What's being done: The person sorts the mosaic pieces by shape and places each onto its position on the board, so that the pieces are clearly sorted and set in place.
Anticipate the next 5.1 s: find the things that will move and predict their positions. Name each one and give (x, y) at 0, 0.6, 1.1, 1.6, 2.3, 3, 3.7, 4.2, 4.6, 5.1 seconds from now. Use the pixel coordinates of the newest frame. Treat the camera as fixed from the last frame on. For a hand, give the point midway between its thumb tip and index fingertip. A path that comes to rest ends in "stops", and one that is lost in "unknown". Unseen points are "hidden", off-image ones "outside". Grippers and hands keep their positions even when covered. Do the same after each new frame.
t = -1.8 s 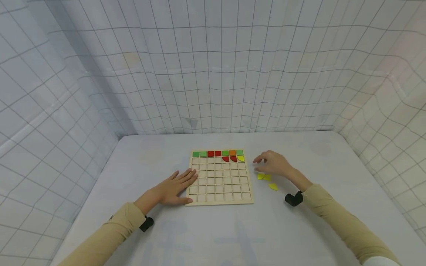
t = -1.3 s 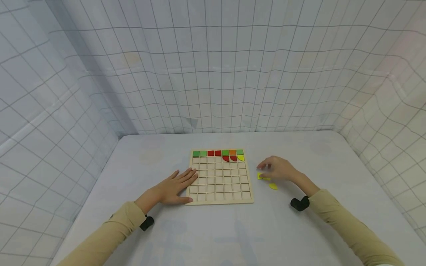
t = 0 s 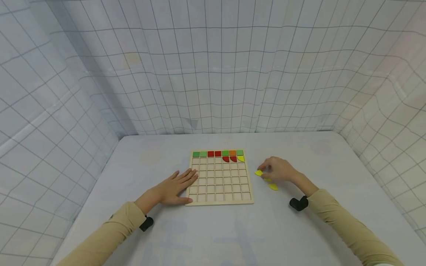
yellow quarter-circle mosaic piece: (259, 173) (259, 172) (256, 170) (248, 166) (235, 162) (224, 158) (218, 159) stops
right hand: (253, 174) (254, 174) (250, 172) (243, 167) (230, 163) (219, 160) (213, 160) stops

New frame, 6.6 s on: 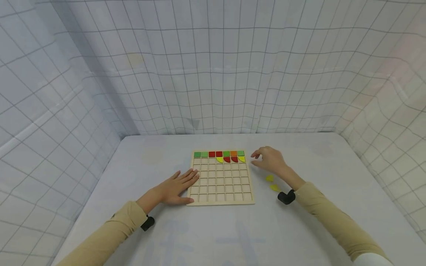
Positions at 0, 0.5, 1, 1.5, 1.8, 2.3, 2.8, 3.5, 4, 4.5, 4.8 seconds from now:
yellow quarter-circle mosaic piece: (274, 188) (274, 188) (274, 188) (274, 188) (273, 188) (274, 187) (274, 187) (269, 178) (257, 169) (246, 164) (238, 161)
right hand: (245, 160) (258, 166) (267, 176) (268, 184) (268, 186) (269, 189) (269, 189) (265, 180) (252, 171) (240, 166) (233, 163)

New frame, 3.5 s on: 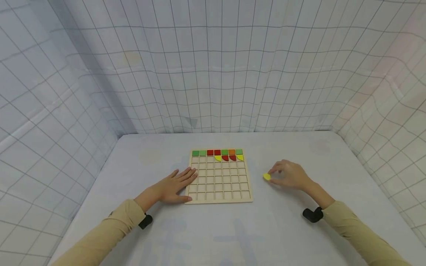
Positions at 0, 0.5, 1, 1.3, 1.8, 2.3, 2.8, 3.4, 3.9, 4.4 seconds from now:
yellow quarter-circle mosaic piece: (267, 177) (255, 168) (244, 163) (236, 159) (224, 158) (218, 159) (211, 158) stops
right hand: (263, 178) (250, 169) (238, 164) (231, 161) (220, 159) (214, 160) (207, 160) stops

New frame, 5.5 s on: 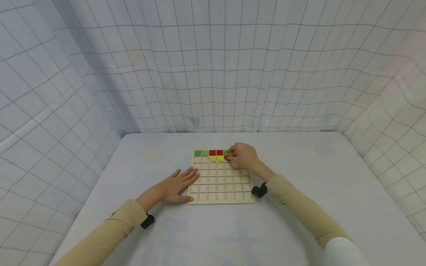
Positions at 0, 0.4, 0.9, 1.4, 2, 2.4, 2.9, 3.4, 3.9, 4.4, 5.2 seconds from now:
yellow quarter-circle mosaic piece: (270, 177) (270, 177) (270, 177) (270, 177) (270, 177) (269, 178) (270, 177) (269, 175) (268, 176) (268, 176) (256, 171)
right hand: (221, 156) (232, 154) (245, 156) (259, 162) (263, 172) (260, 173) (260, 174) (259, 175) (260, 175) (264, 178) (253, 172)

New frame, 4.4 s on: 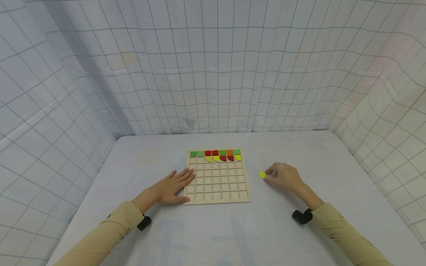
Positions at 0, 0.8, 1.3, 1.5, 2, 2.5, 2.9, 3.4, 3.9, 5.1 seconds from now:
yellow quarter-circle mosaic piece: (262, 175) (251, 170) (239, 166) (235, 164) (222, 161) (213, 159) (205, 159) (200, 159) stops
right hand: (259, 177) (248, 171) (235, 167) (231, 165) (219, 162) (208, 160) (200, 160) (195, 160) stops

